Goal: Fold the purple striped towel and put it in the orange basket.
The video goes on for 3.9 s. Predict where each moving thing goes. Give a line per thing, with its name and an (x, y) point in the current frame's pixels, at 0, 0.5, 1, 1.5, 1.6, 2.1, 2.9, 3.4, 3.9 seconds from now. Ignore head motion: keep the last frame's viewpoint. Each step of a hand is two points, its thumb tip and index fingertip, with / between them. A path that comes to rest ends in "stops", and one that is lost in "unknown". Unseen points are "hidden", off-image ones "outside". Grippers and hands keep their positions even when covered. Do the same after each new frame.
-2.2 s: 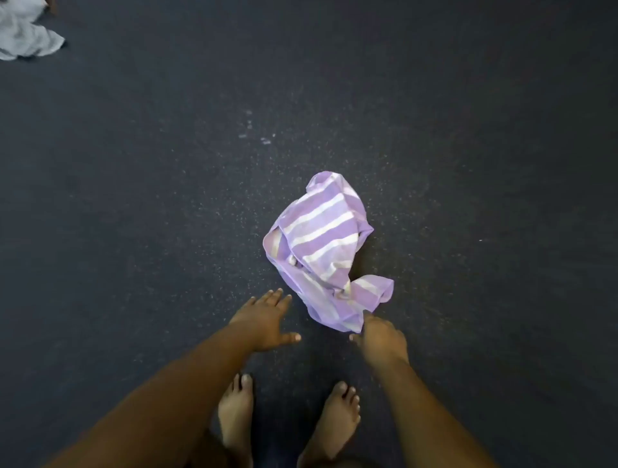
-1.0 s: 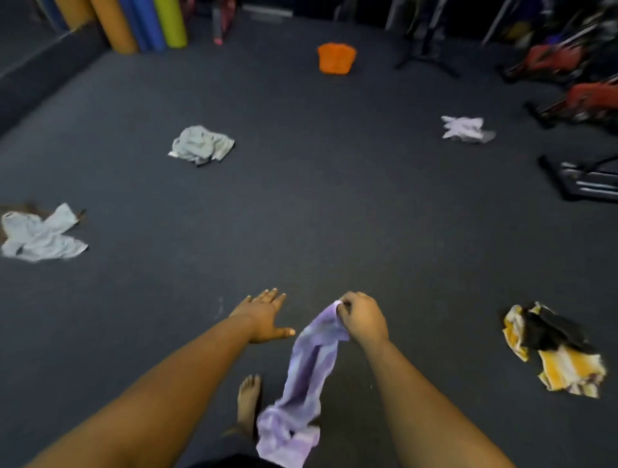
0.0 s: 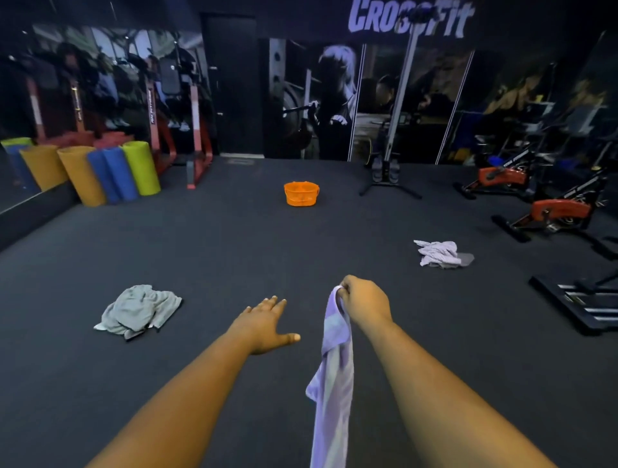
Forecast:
purple striped towel: (333, 381) (326, 262) (337, 204) (335, 172) (331, 167) (329, 157) (317, 137) (316, 135) (307, 136)
left hand: (298, 335)/(283, 295) (308, 214)/(298, 196) (325, 167)/(315, 154) (316, 136)/(308, 126) (314, 130)/(307, 120) (317, 127)/(309, 120) (309, 117)/(304, 112) (313, 115)/(310, 117) (290, 109)/(291, 111)
right hand: (348, 289)/(344, 293) (344, 191)/(341, 195) (350, 148)/(348, 151) (339, 129)/(337, 132) (337, 128)/(335, 130) (333, 119)/(331, 121) (314, 109)/(315, 110) (312, 109)/(315, 111) (320, 126)/(323, 124)

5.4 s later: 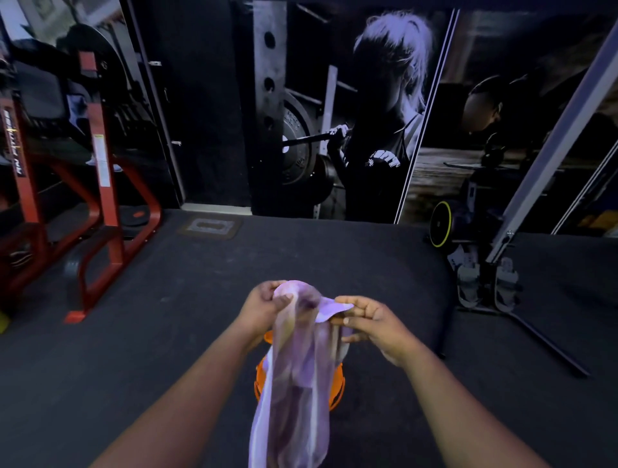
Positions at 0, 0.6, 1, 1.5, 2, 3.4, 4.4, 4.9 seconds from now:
purple striped towel: (299, 371) (317, 379) (312, 378) (295, 338) (323, 333) (313, 372) (327, 356) (319, 333)
left hand: (293, 296)/(294, 293) (306, 299)/(318, 295) (301, 303)/(312, 295) (228, 268)/(233, 266) (305, 280)/(297, 263) (309, 322)/(308, 309) (274, 278)/(271, 279) (275, 268)/(277, 271)
right hand: (345, 321)/(336, 307) (316, 298)/(325, 303) (309, 300)/(331, 305) (373, 305)/(388, 299) (395, 230)/(404, 227) (329, 328)/(339, 333) (388, 288)/(393, 297) (370, 289)/(365, 292)

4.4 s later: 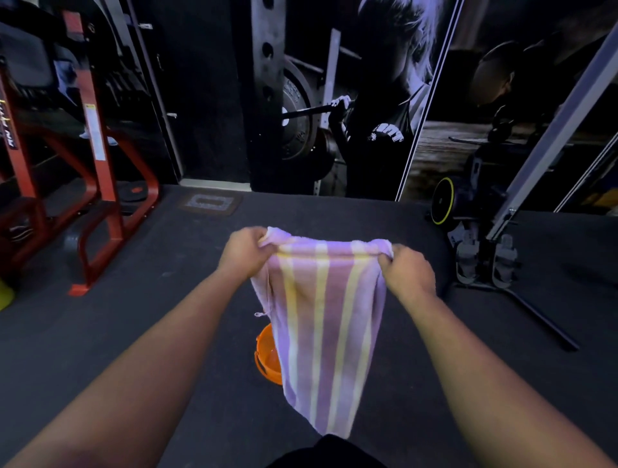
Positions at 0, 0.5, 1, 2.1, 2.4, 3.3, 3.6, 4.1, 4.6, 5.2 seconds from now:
purple striped towel: (323, 323) (316, 301) (323, 301) (307, 295) (315, 309) (310, 310) (313, 282) (322, 292) (304, 322) (321, 314)
left hand: (271, 247)/(268, 248) (271, 237)/(274, 240) (265, 220)/(271, 232) (268, 240)/(261, 248) (261, 225)/(255, 239) (250, 245)/(244, 252) (242, 212)/(251, 219) (270, 239)/(269, 237) (264, 236)/(270, 241) (272, 264)/(258, 263)
right hand: (386, 258)/(391, 266) (368, 258)/(362, 261) (396, 229)/(387, 230) (382, 238)/(379, 240) (388, 235)/(399, 239) (391, 258)/(393, 257) (389, 241)/(400, 227) (387, 236)/(387, 235) (377, 281)/(371, 283) (377, 270)/(384, 269)

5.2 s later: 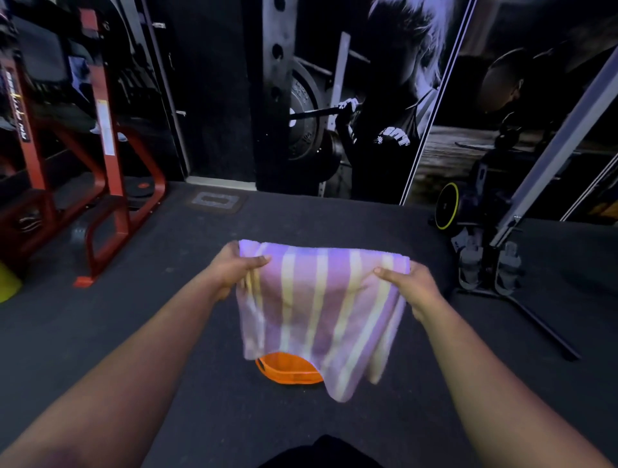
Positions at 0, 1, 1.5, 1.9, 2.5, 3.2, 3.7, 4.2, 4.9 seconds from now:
purple striped towel: (321, 311) (316, 291) (314, 283) (311, 270) (298, 273) (270, 297) (284, 298) (302, 309) (297, 350)
left hand: (274, 259)/(261, 258) (264, 256)/(269, 228) (260, 240)/(256, 238) (261, 214)/(256, 207) (230, 217)/(241, 222) (222, 262)/(197, 239) (249, 293)/(250, 268) (270, 316)/(275, 309) (275, 361)/(279, 359)
right hand: (377, 269)/(385, 268) (386, 280)/(385, 249) (391, 256)/(397, 255) (379, 261)/(380, 251) (359, 268)/(358, 264) (330, 268)/(334, 253) (325, 298)/(332, 278) (340, 328)/(328, 309) (319, 364)/(315, 359)

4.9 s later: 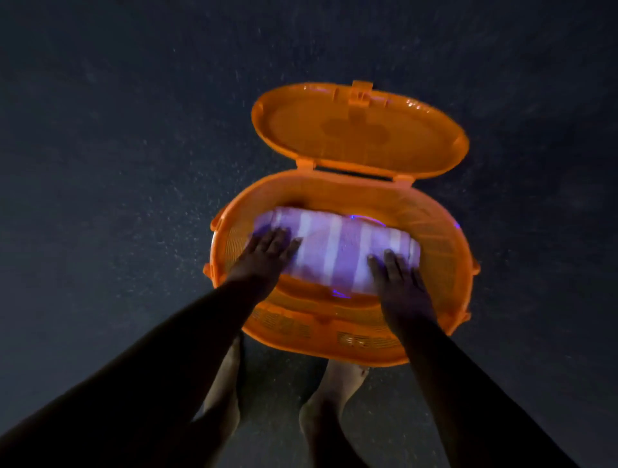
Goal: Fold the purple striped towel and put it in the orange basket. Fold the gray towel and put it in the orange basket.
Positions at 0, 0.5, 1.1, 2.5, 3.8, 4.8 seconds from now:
left hand: (277, 269)/(289, 250) (315, 268)/(307, 229) (290, 324)/(266, 256) unknown
right hand: (385, 295)/(377, 268) (346, 269)/(366, 242) (338, 319)/(374, 276) unknown

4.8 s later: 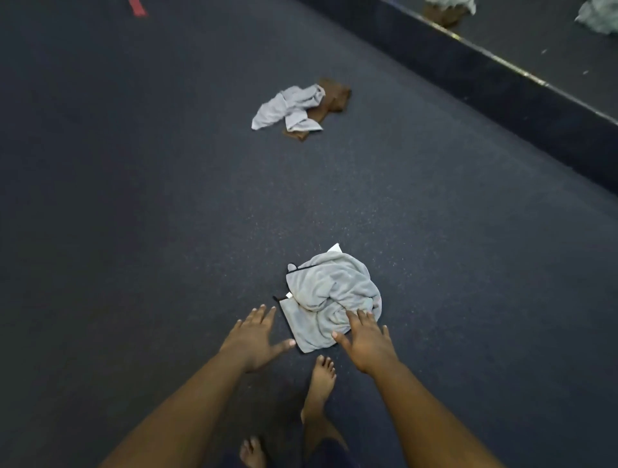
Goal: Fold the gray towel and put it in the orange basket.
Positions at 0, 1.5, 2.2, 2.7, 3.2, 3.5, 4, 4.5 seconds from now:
gray towel with black trim: (330, 297) (326, 295) outside outside hidden hidden hidden hidden
left hand: (298, 334)/(274, 300) (301, 312)/(292, 279) outside unknown
right hand: (334, 328)/(348, 306) (333, 311)/(337, 319) outside unknown

